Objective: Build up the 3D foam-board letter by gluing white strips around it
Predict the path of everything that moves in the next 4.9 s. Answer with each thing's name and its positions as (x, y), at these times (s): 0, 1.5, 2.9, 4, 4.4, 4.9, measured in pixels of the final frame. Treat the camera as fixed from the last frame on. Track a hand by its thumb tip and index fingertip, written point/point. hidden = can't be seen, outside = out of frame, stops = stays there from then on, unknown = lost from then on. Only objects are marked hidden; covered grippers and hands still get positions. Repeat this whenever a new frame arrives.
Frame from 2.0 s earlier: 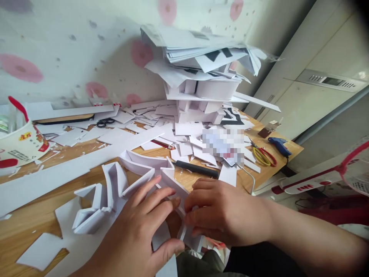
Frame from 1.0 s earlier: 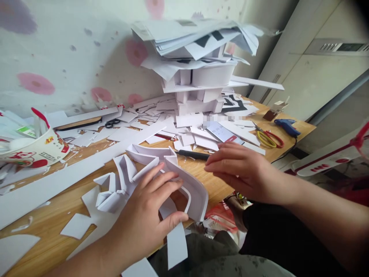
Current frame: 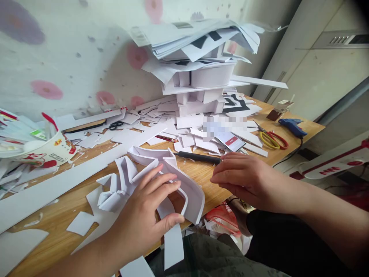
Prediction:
left hand: (180, 213)/(180, 186) (182, 220)/(180, 191) (179, 218)/(180, 189) (182, 214)/(180, 186) stops
right hand: (220, 182)/(212, 187) (202, 190)/(191, 200) (202, 192)/(191, 198) (205, 194)/(194, 195) (206, 194)/(195, 195) (210, 200)/(198, 197)

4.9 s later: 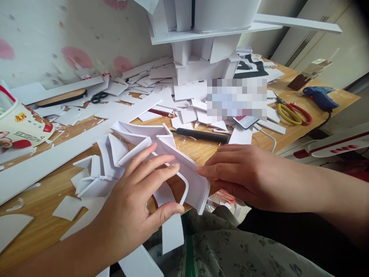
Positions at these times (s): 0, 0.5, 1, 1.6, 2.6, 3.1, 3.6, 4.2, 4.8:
white foam-board letter: (121, 185) (121, 185) (121, 185) (117, 189) (84, 171) (71, 234) (104, 194) (123, 177) (122, 182)
black utility knife: (202, 135) (202, 135) (202, 135) (202, 135) (202, 135) (202, 135) (202, 135) (192, 125) (267, 80)
left hand: (181, 202)/(178, 170) (183, 203)/(178, 170) (184, 206)/(178, 171) (156, 211)/(148, 157) outside/(0, 110) unknown
right hand: (215, 188)/(200, 184) (212, 184)/(198, 184) (206, 180)/(197, 183) (181, 159)/(193, 166) (195, 144)/(201, 157) (176, 178)/(190, 192) (174, 168)/(186, 176) (202, 127)/(204, 131) (260, 94)/(248, 95)

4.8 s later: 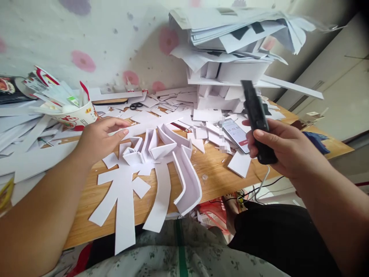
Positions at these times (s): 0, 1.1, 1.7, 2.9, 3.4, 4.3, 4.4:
black utility knife: (258, 123) (287, 131) (246, 151) (242, 139) (241, 142) (247, 143) (247, 144)
left hand: (127, 130)/(128, 125) outside (193, 195)/(191, 200) (185, 194)/(187, 197) (193, 193)/(193, 202) (195, 194)/(199, 199) (189, 191)/(194, 197)
right hand: (252, 130)/(247, 129) (279, 149)/(266, 135) (247, 168)/(244, 162) (238, 142)/(228, 139) (240, 152)/(233, 145) (248, 155)/(241, 150) (247, 156)/(242, 151)

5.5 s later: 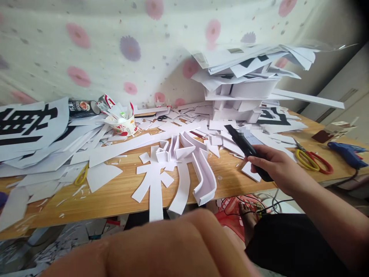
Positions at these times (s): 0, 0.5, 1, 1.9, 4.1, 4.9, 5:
white foam-board letter: (172, 167) (172, 167) (172, 167) (172, 156) stops
black utility knife: (248, 152) (242, 153) (247, 153) (232, 159) (257, 160) (218, 142) (214, 142)
right hand: (245, 158)/(244, 156) (238, 158)/(237, 155) (244, 157)/(241, 155) (234, 163)/(224, 152) (256, 150)/(247, 148) (216, 159)/(210, 153) (212, 160)/(207, 153)

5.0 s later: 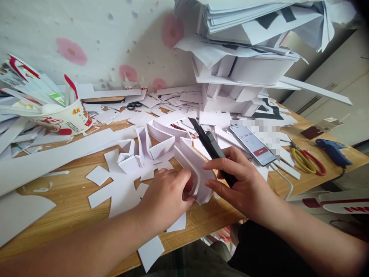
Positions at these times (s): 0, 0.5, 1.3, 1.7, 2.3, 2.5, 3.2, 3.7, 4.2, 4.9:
black utility knife: (213, 152) (208, 145) (203, 147) (202, 146) (202, 145) (202, 144) (203, 144) (204, 145) (204, 144) (204, 147)
left hand: (187, 194)/(187, 190) (181, 191)/(182, 191) (181, 190)/(183, 193) (181, 189)/(183, 192) (187, 186)/(185, 193) (186, 187)/(186, 193) (187, 191)/(183, 191) (187, 190)/(186, 192) (184, 186)/(194, 192) (172, 181)/(197, 195)
right hand: (211, 179)/(204, 169) (199, 172)/(198, 159) (201, 174)/(186, 154) (199, 173)/(185, 153) (195, 175)/(185, 154) (195, 174)/(186, 155) (193, 173)/(186, 155) (187, 185)/(186, 157) (188, 184)/(187, 156) (189, 180)/(188, 159)

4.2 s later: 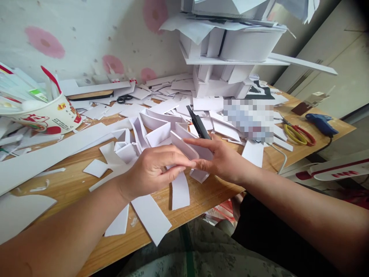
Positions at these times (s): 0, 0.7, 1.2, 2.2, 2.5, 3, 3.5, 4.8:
black utility knife: (199, 126) (199, 128) (198, 126) (211, 137) stops
blue hot glue gun: (322, 125) (322, 125) (322, 125) (322, 125) (313, 115) (323, 112) (355, 143) (224, 151)
left hand: (183, 164)/(193, 168) (171, 164)/(197, 172) (161, 167)/(195, 171) (168, 161)/(193, 169) (165, 162)/(189, 168) (165, 164)/(189, 172) (155, 163)/(191, 169) (159, 163)/(195, 168)
right hand: (187, 164)/(184, 140) (188, 160)/(185, 142) (193, 159)/(185, 138) (242, 125)/(234, 116) (314, 106)/(314, 106) (324, 109)/(327, 110) (330, 175)/(324, 156) (225, 149)/(222, 154)

